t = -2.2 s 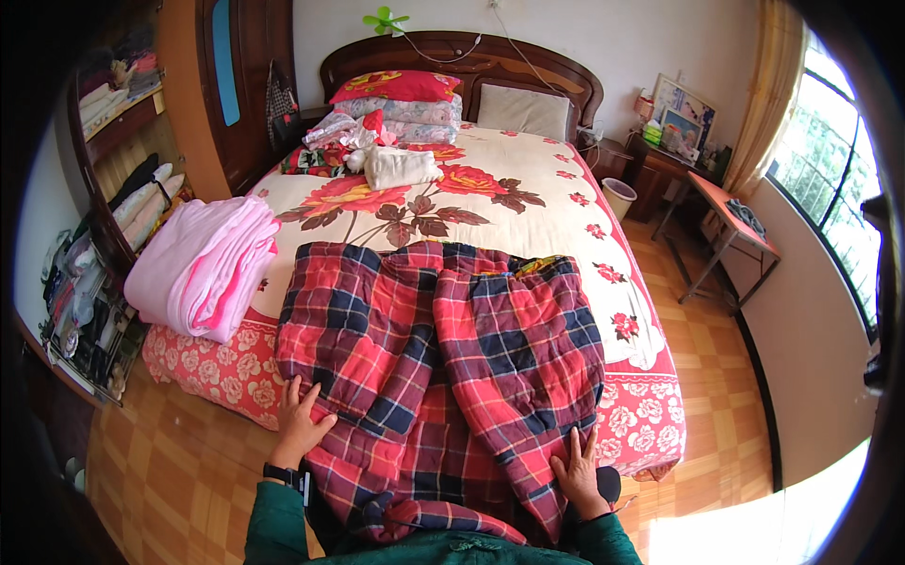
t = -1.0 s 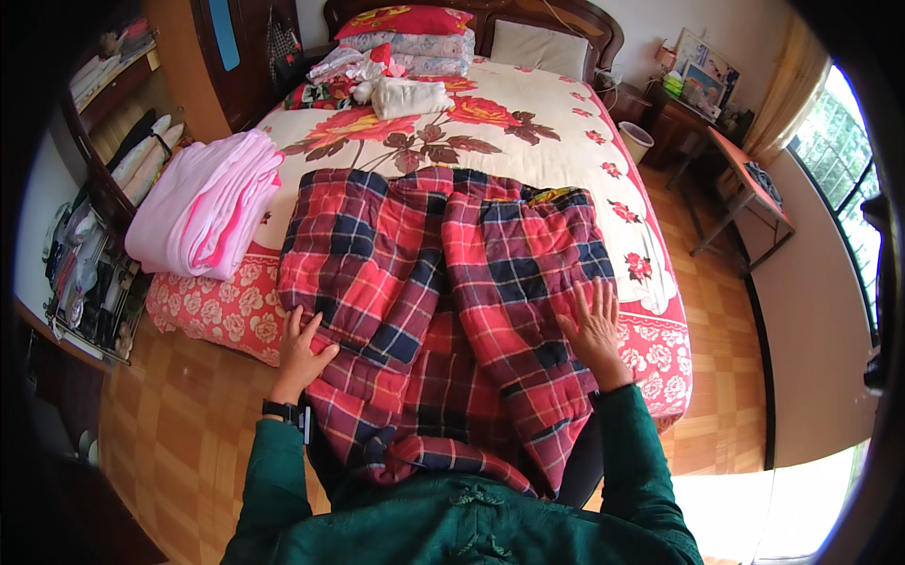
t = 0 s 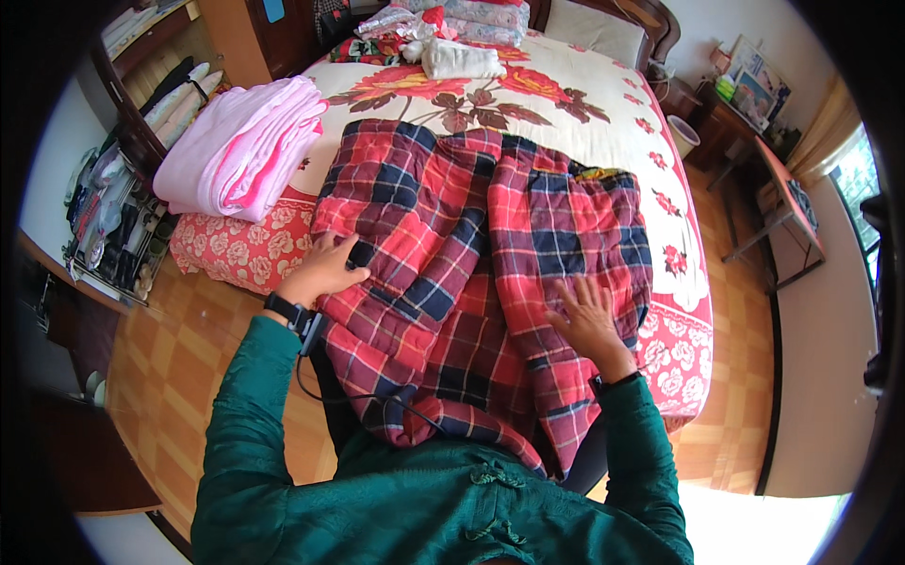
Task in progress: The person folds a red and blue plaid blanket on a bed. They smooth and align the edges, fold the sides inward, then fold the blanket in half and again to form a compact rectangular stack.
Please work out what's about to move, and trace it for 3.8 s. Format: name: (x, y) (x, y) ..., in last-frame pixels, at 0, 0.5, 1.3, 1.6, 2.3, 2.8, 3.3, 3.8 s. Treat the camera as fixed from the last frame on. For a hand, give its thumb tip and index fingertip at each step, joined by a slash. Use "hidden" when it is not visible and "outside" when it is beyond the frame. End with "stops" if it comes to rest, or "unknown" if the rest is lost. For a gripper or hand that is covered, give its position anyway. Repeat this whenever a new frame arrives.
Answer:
left hand: (366, 273)/(354, 234) (395, 251)/(381, 239) (430, 200)/(415, 185) (423, 141)/(424, 144) (408, 141)/(402, 141) (466, 161)/(460, 160) (502, 178)/(494, 180) (506, 202)/(493, 163)
right hand: (549, 316)/(562, 281) (591, 302)/(605, 281) unknown

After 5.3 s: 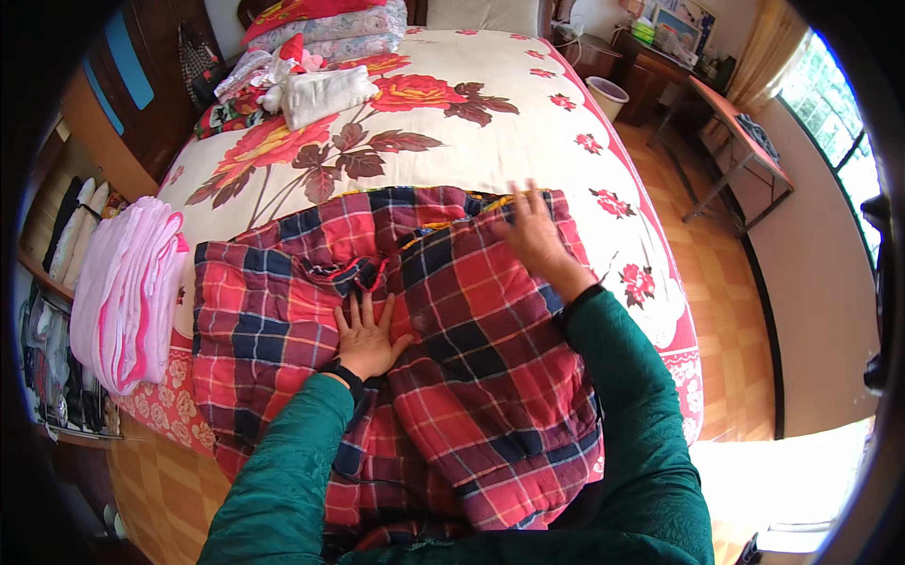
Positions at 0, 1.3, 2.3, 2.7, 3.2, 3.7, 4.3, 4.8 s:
red and blue plaid blanket: (396, 347) (403, 385) (373, 425) (374, 422) (381, 413) (387, 381) (390, 367) (394, 375)
left hand: (410, 337)/(388, 294) (372, 384)/(371, 336) (345, 561)/(346, 524) outside/(359, 554) outside/(360, 550) (391, 324)/(387, 282) (391, 300)/(390, 261) (411, 293)/(404, 251)
right hand: (504, 235)/(516, 199) outside (598, 497)/(603, 475) (476, 502)/(465, 467) (485, 498)/(458, 474) (491, 531)/(490, 501) (493, 536)/(491, 505) (485, 540)/(486, 512)

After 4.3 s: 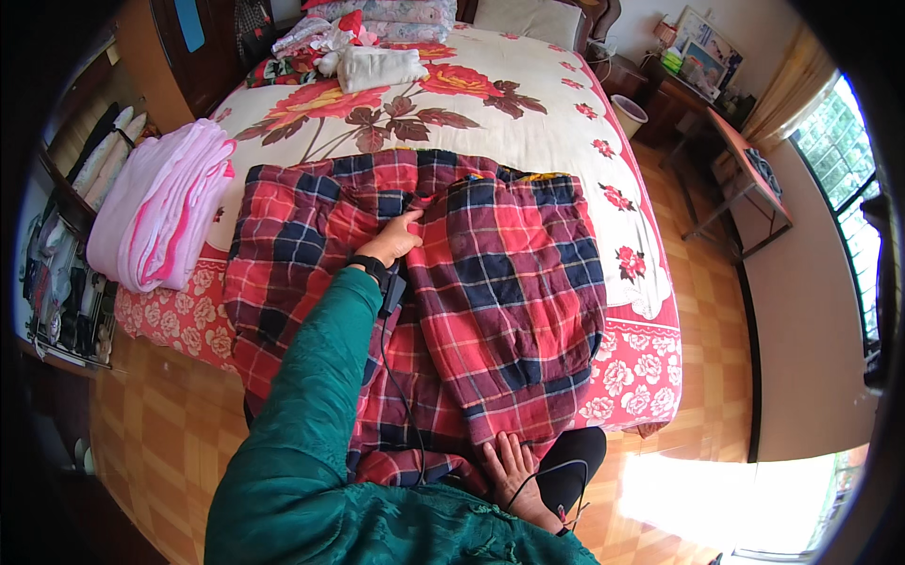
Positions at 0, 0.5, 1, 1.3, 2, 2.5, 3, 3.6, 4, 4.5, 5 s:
red and blue plaid blanket: (414, 297) (419, 300) (421, 300) (414, 315) (403, 337) (404, 382) (389, 545) (406, 315) (420, 327) (421, 322) (405, 324)
left hand: (422, 242)/(425, 211) (442, 236)/(443, 199) (471, 262)/(462, 227) (404, 347)/(413, 299) (292, 454)/(314, 433) (259, 418)/(272, 398) (212, 537)/(227, 516) (280, 252)/(279, 236) (291, 281)/(278, 269) (284, 279)/(275, 280) (263, 310)/(215, 297)
right hand: (485, 480)/(488, 444) (477, 482)/(482, 450) (476, 481)/(480, 446) (498, 491)/(489, 462) (526, 462)/(504, 444) (577, 453)/(586, 422) outside (550, 237)/(562, 238) (580, 307)/(589, 291) (568, 314)/(580, 311) (582, 309)/(615, 294)

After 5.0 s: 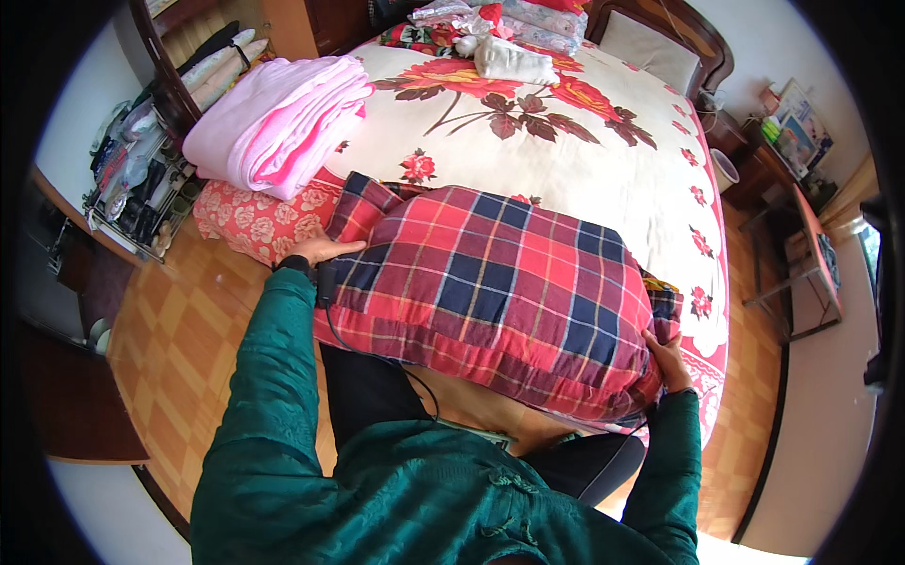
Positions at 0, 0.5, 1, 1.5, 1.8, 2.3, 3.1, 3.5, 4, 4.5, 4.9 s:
red and blue plaid blanket: (492, 297) (521, 293) (507, 296) (515, 293) (526, 304) (529, 306) (536, 296) (552, 306) (515, 284) (512, 282) (505, 274)
left hand: (366, 246)/(315, 222) (374, 205)/(361, 152) (380, 204)/(371, 160) (403, 251)/(406, 229) (361, 240)/(356, 225) (352, 238)/(348, 241) (402, 252)/(403, 226) (395, 244)/(397, 218) (366, 234)/(379, 228) (380, 235)/(392, 233) (365, 220)/(372, 211)
right hand: (643, 332)/(672, 329) (682, 330)/(721, 309) (660, 353)/(697, 336) (617, 366)/(639, 346) (659, 400)/(671, 394) (665, 383)/(658, 380) (645, 394)/(642, 413) (659, 406)/(650, 408) (679, 366)/(684, 379) (687, 377)/(678, 376) (684, 383)/(675, 387)

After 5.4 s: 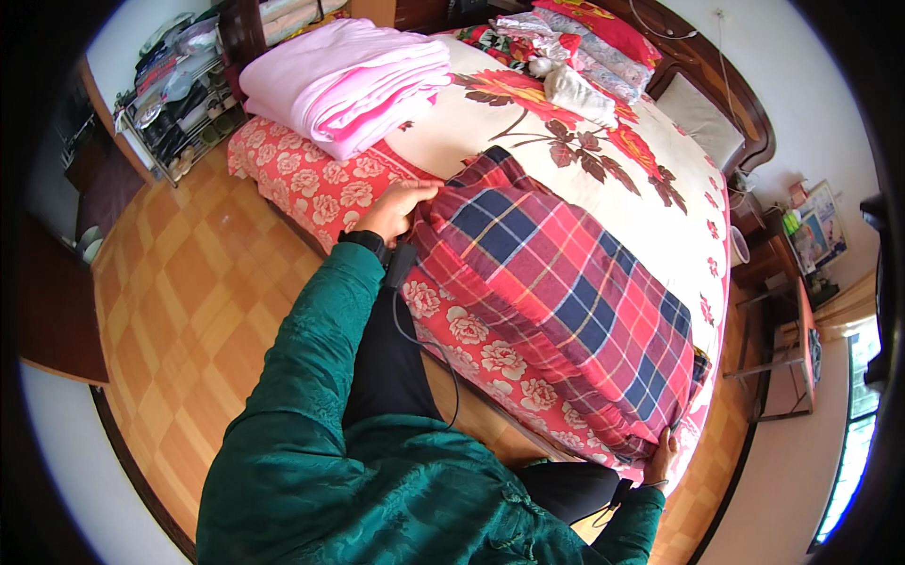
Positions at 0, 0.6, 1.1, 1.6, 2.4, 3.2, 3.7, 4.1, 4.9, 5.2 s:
left hand: (434, 187)/(440, 184) (484, 190)/(479, 199) (492, 168)/(489, 172) (470, 172)/(463, 176) (448, 181)/(440, 184) (500, 261)/(504, 227) (482, 246)/(485, 213) (465, 243)/(467, 212) stops
right hand: (669, 427)/(664, 436) (662, 428)/(657, 429) (673, 417)/(668, 419) (674, 381)/(673, 396) (684, 382)/(688, 389) (627, 382)/(652, 372) (651, 397)/(672, 384) (649, 402)/(666, 392) stops

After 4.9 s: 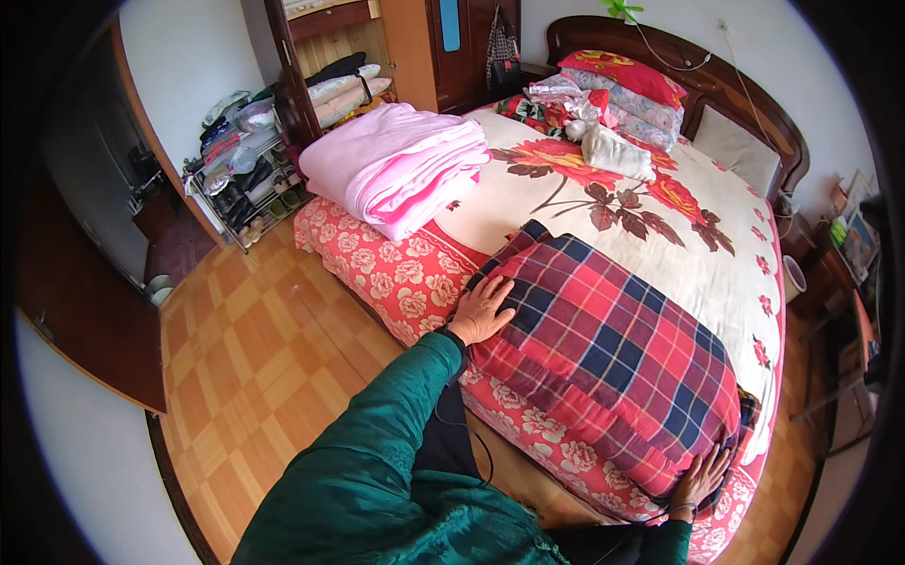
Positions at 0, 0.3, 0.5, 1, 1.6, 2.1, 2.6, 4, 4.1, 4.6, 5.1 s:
right hand: (701, 458)/(720, 445) (700, 458)/(719, 446) (699, 459)/(718, 446) (698, 459)/(717, 446) (699, 459)/(719, 446) (699, 459)/(718, 447) (699, 459)/(718, 446) (699, 457)/(718, 444) (700, 456)/(719, 444) (667, 416)/(696, 397) (704, 399)/(727, 381)

